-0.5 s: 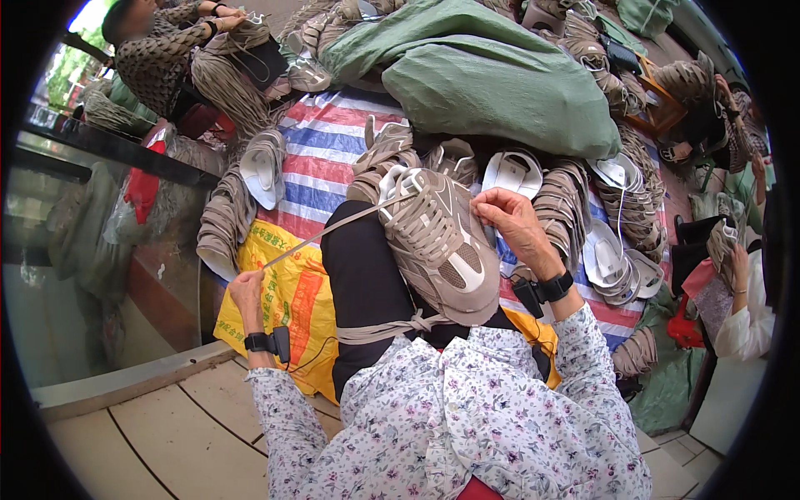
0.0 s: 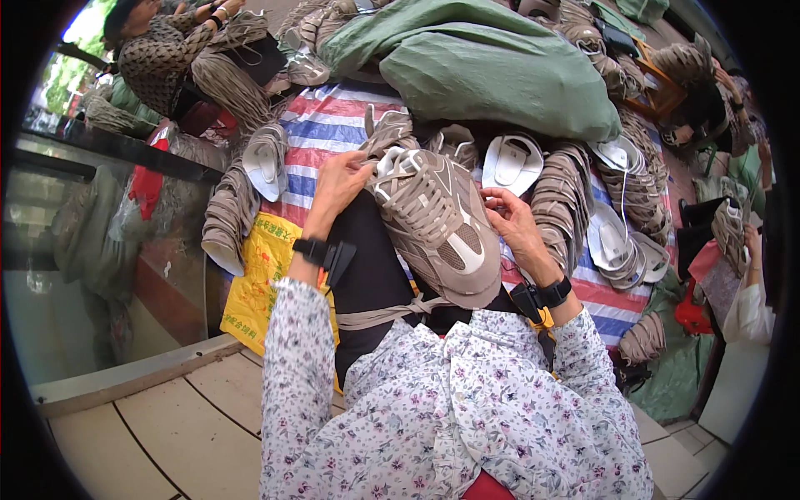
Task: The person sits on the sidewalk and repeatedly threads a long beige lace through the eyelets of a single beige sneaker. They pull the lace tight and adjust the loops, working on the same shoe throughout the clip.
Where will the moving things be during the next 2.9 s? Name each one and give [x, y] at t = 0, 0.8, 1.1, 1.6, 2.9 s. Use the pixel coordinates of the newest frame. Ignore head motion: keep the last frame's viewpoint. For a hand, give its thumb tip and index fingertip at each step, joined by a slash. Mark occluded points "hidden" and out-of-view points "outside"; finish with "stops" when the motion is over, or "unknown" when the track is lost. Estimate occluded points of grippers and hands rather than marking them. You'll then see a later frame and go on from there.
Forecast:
laced beige sneaker upper: [438, 225] [407, 214] [376, 194] [367, 271] [440, 303]
unlaced beige sneaker upper: hidden [476, 262] [458, 243] [441, 228] [530, 103]
long beige shoelace: [416, 203] [370, 201] [343, 203] hidden hidden
left hand: [365, 164]/[359, 158] [364, 148]/[364, 159] [322, 140]/[330, 137] [293, 255]/[280, 218] [430, 304]/[407, 235]
right hand: [484, 211]/[480, 192] [481, 223]/[475, 202] [481, 213]/[476, 202] [421, 167]/[417, 163] [585, 121]/[581, 116]

